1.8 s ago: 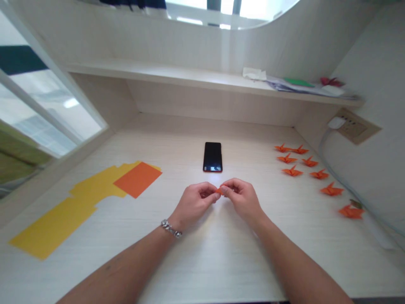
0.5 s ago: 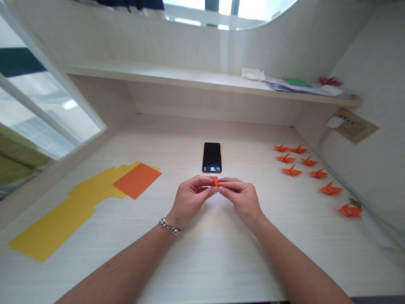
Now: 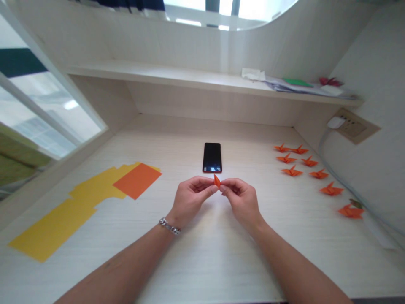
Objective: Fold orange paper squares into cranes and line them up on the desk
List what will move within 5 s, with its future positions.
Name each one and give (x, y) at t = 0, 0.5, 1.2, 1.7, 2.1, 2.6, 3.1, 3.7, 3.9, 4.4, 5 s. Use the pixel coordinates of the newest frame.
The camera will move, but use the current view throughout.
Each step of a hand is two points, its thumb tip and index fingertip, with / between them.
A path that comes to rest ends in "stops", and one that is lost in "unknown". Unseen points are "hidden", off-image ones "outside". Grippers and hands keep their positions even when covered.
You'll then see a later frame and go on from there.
orange paper crane: (218, 182) (218, 185) (219, 194) (223, 195) (222, 186) (219, 189) (220, 190) (219, 190) (218, 188) (219, 192) (220, 193)
left hand: (218, 188)/(216, 184) (219, 190)/(214, 184) (221, 191)/(221, 194) (223, 192)/(223, 194) (222, 192)/(222, 193) (219, 192)/(219, 193) (219, 192)/(219, 190) (220, 189)/(220, 195) (218, 187)/(220, 192) (221, 191)/(221, 196) (221, 192)/(221, 198)

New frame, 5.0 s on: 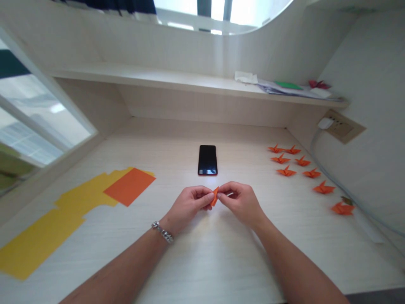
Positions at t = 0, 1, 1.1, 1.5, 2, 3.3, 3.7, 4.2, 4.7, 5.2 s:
left hand: (216, 196)/(216, 202) (215, 193)/(216, 195) (214, 192)/(215, 192) (215, 192)/(215, 190) (215, 192)/(215, 192) (216, 195)/(211, 192) (216, 194)/(210, 193) (215, 188)/(215, 194) (212, 191)/(214, 189) (212, 192)/(210, 191)

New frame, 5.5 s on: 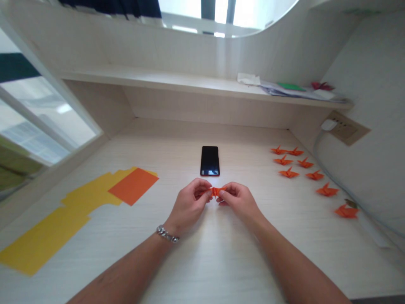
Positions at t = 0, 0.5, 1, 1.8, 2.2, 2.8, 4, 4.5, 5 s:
left hand: (213, 192)/(211, 189) (215, 197)/(215, 202) (216, 195)/(215, 202) (211, 187)/(213, 200) (214, 190)/(213, 202) (213, 190)/(214, 201) (208, 187)/(210, 199) (201, 183)/(206, 204) (207, 184)/(210, 194)
right hand: (219, 192)/(220, 194) (216, 199)/(218, 202) (218, 198)/(220, 204) (222, 192)/(220, 198) (223, 191)/(222, 199) (224, 190)/(224, 198) (224, 187)/(226, 194) (227, 185)/(227, 194) (226, 183)/(225, 192)

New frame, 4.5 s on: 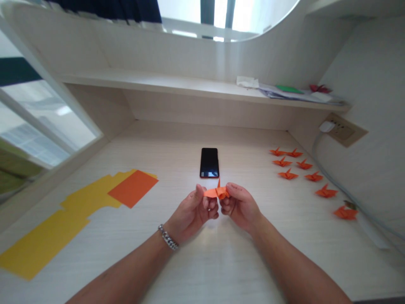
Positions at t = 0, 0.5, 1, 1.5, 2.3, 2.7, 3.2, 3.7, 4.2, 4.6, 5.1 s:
orange paper crane: (220, 193) (218, 192) (215, 186) (219, 186) (228, 180) (260, 176) (297, 189) (299, 190) (299, 190) (301, 191) (301, 194)
left hand: (201, 186)/(205, 206) (207, 186)/(210, 196) (210, 185)/(211, 191) (217, 191)/(218, 196) (222, 204)/(217, 214) (227, 209)/(225, 216) (224, 220)/(221, 222) (224, 220)/(221, 221) (225, 220)/(222, 222) (224, 219)/(221, 220) (146, 200)/(144, 194)
right hand: (226, 187)/(226, 196) (225, 185)/(225, 194) (235, 178)/(235, 188) (225, 187)/(222, 190) (234, 182)/(231, 182) (267, 180)/(264, 179) (306, 193)/(303, 192) (305, 195)/(303, 193) (305, 196)/(303, 193) (307, 195)/(310, 193) (261, 212)/(260, 210)

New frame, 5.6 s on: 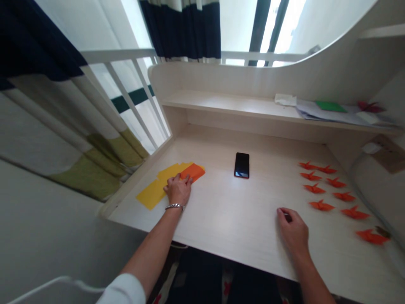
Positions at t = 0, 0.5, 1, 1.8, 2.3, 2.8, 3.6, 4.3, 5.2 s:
orange paper square: (191, 174) (190, 168) (243, 204) (241, 203) (242, 201) (246, 205) (242, 200) (245, 202) (243, 195)
left hand: (192, 179)/(190, 178) (186, 174)/(186, 173) (233, 199)/(240, 206) (234, 200)/(232, 203) (237, 203)/(237, 200) (237, 200)/(239, 201) (237, 198)/(234, 185) (242, 198)/(240, 190) (238, 191)/(239, 188)
right hand: (279, 211)/(280, 210) (283, 210)/(283, 210) (246, 202)/(244, 203) (258, 209)/(255, 197) (253, 212)/(250, 209) (255, 207)/(253, 206) (258, 210)/(255, 201) unknown

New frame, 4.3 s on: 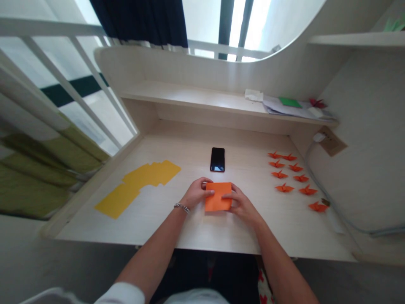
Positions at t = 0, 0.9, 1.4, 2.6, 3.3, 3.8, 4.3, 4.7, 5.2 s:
orange paper square: (218, 197) (217, 190) (216, 192) (215, 188) stops
left hand: (216, 193)/(214, 185) (213, 187)/(213, 183) (211, 189)/(212, 182) (212, 185)/(213, 181) (213, 184)/(214, 180) stops

